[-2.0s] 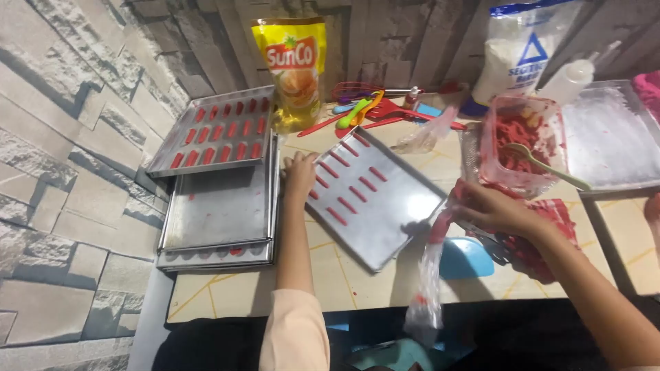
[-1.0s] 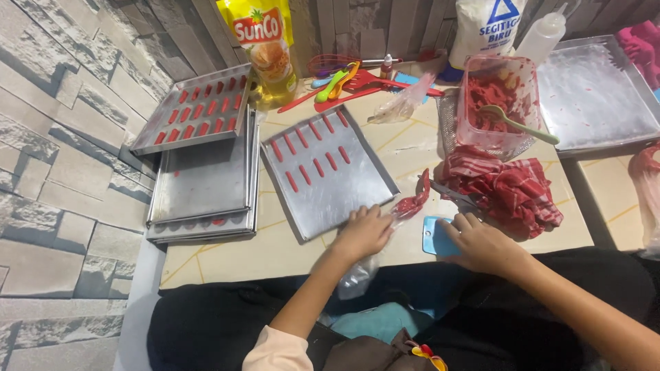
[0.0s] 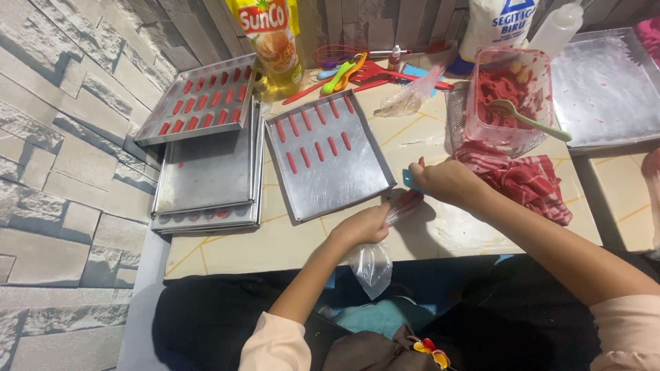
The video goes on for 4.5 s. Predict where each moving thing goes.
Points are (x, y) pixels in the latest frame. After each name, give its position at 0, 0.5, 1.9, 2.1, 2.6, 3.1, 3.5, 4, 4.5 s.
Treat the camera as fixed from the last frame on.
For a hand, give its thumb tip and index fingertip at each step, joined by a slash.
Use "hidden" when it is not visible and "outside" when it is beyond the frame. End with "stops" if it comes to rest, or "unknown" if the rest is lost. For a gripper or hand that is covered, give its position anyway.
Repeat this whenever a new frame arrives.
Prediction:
clear piping bag with red batter: (390, 216) (398, 219) (399, 219) (402, 219) (407, 222) (404, 226) stops
blue plastic dough scraper: (411, 179) (408, 188) hidden (407, 190) (408, 187) (404, 185) (423, 190) (409, 187) (402, 184)
left hand: (387, 228)/(387, 213) (395, 230)/(395, 230) (390, 235)/(391, 234) (396, 240)/(397, 234) (406, 239)/(405, 236) (403, 247)/(403, 243) (385, 247)/(390, 242) (396, 247)/(399, 240) (394, 250)/(393, 246)
right hand: (433, 181)/(424, 175) (440, 188)/(430, 190) (442, 199)/(423, 198) (425, 203)/(410, 195) (421, 200)/(409, 192) (416, 199)/(407, 191) (454, 185)/(440, 187) (421, 203)/(409, 193) (416, 202)/(403, 193)

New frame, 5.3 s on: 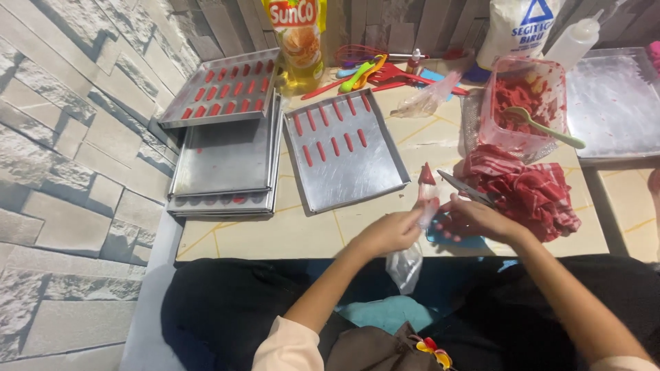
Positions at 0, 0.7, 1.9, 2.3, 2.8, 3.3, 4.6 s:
metal baking tray with piped red batter strips: (346, 150) (343, 147) (381, 163) (376, 166) stops
clear piping bag with red batter: (421, 221) (448, 220) (468, 174) (451, 181) (453, 181) (448, 174) (455, 178)
blue plastic dough scraper: (454, 236) (450, 222) stops
left hand: (420, 232)/(422, 225) (345, 206)/(347, 189) (325, 145)/(325, 141) (332, 139)/(330, 133) stops
right hand: (450, 195)/(438, 214) (477, 157)/(459, 153) (413, 139)/(427, 140) (412, 141)/(413, 138) (413, 140)/(412, 139) (403, 133)/(403, 130) (408, 133)/(408, 134)

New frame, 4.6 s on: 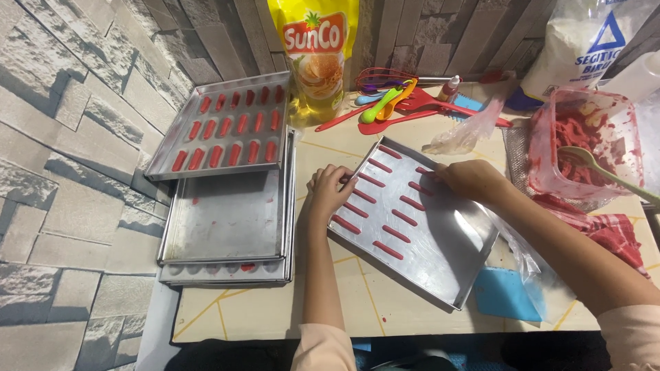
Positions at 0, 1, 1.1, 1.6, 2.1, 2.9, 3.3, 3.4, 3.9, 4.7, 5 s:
metal baking tray with piped red batter strips: (412, 220) (413, 219) (413, 219) (412, 220) (411, 221) (412, 216) (412, 216) (412, 216) (412, 216) (414, 211) (406, 195)
clear piping bag with red batter: (506, 233) (511, 234) (511, 234) (514, 237) (521, 241) (560, 271) (566, 291) (567, 292) (566, 301) (552, 311) (544, 310)
left hand: (356, 182)/(353, 177) (356, 182)/(353, 177) (356, 182)/(353, 177) (355, 182)/(353, 177) (353, 181)/(351, 177) outside unknown
right hand: (447, 176)/(444, 174) (456, 178)/(456, 182) (458, 179)/(457, 184) (463, 180)/(460, 185) (477, 189)/(467, 191) (520, 224)/(501, 204) (515, 231)/(507, 219) (516, 231)/(518, 227) (500, 233)/(499, 234) (507, 249)/(514, 257) (488, 237)/(495, 253)

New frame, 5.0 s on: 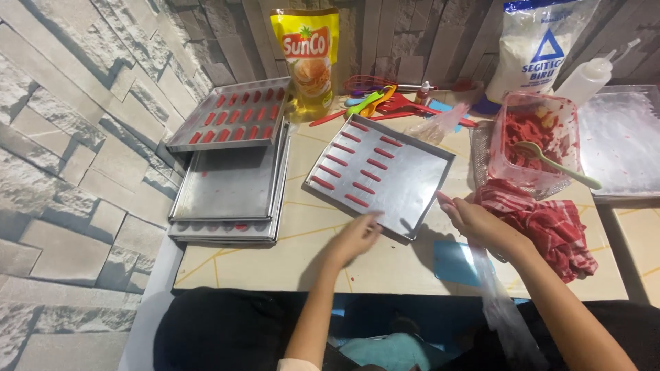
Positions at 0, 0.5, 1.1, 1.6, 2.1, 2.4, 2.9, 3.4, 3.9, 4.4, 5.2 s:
clear piping bag with red batter: (482, 263) (475, 255) (465, 263) (452, 259) (453, 257) (454, 256) (455, 255) (459, 257) (466, 261) (470, 263) (474, 264)
left hand: (379, 231)/(381, 216) (325, 166)/(320, 157) (321, 157)/(321, 156) stops
right hand: (437, 202)/(446, 219) (428, 207)/(441, 213) (419, 226)/(421, 225) (402, 219)/(412, 215) (389, 219)/(403, 215) (394, 217)/(402, 214) (395, 216)/(402, 215) (400, 219)/(404, 217) (405, 221)/(407, 221) (416, 223)/(409, 224) (423, 223)/(415, 228)

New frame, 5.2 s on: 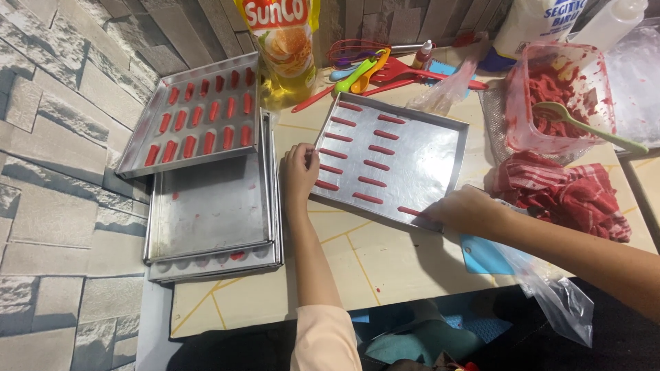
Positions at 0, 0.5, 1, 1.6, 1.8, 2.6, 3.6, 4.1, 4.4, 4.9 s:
clear piping bag with red batter: (509, 254) (513, 243) (497, 233) (492, 237) (493, 238) (474, 253) (451, 233) (468, 254) (476, 267) (478, 279)
blue plastic dough scraper: (491, 256) (491, 256) (491, 256) (491, 256) (491, 256) (491, 256) (494, 184) (444, 207) (438, 210) (436, 210)
left hand: (315, 152)/(315, 150) (314, 151)/(315, 150) (313, 152)/(313, 150) (312, 153)/(313, 150) (312, 153)/(313, 150) (474, 271)/(480, 254) (448, 264)/(449, 247) (469, 290)/(472, 282) (482, 303)/(484, 295) (489, 325)/(492, 314)
right hand: (444, 213)/(434, 218) (459, 211)/(445, 213) (477, 193)/(474, 185) (477, 192)/(467, 194) (477, 190)/(466, 198) (492, 224)/(489, 198) (547, 212)/(531, 200) (473, 223)/(462, 216) (464, 227)/(454, 220) (459, 228)/(451, 220)

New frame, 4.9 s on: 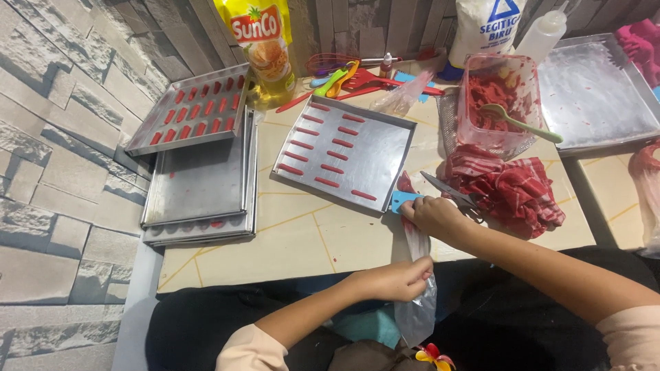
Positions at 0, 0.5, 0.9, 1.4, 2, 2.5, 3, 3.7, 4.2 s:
clear piping bag with red batter: (417, 245) (409, 243) (412, 231) (428, 220) (461, 197) (437, 216) stops
blue plastic dough scraper: (405, 202) (417, 193) (445, 230) (449, 234) stops
left hand: (423, 283)/(427, 276) (412, 280)/(417, 276) (423, 252)/(429, 252) (438, 289)/(444, 285) (295, 143)/(289, 135) (275, 127)/(281, 124) (288, 132)/(288, 128) stops
right hand: (420, 215)/(412, 207) (450, 211)/(433, 196) (434, 210)/(431, 227) (430, 175)/(419, 179) (403, 171)/(412, 159) (413, 185)/(404, 176) (383, 181)/(387, 178) (377, 181)/(386, 176) (374, 180)/(384, 176)

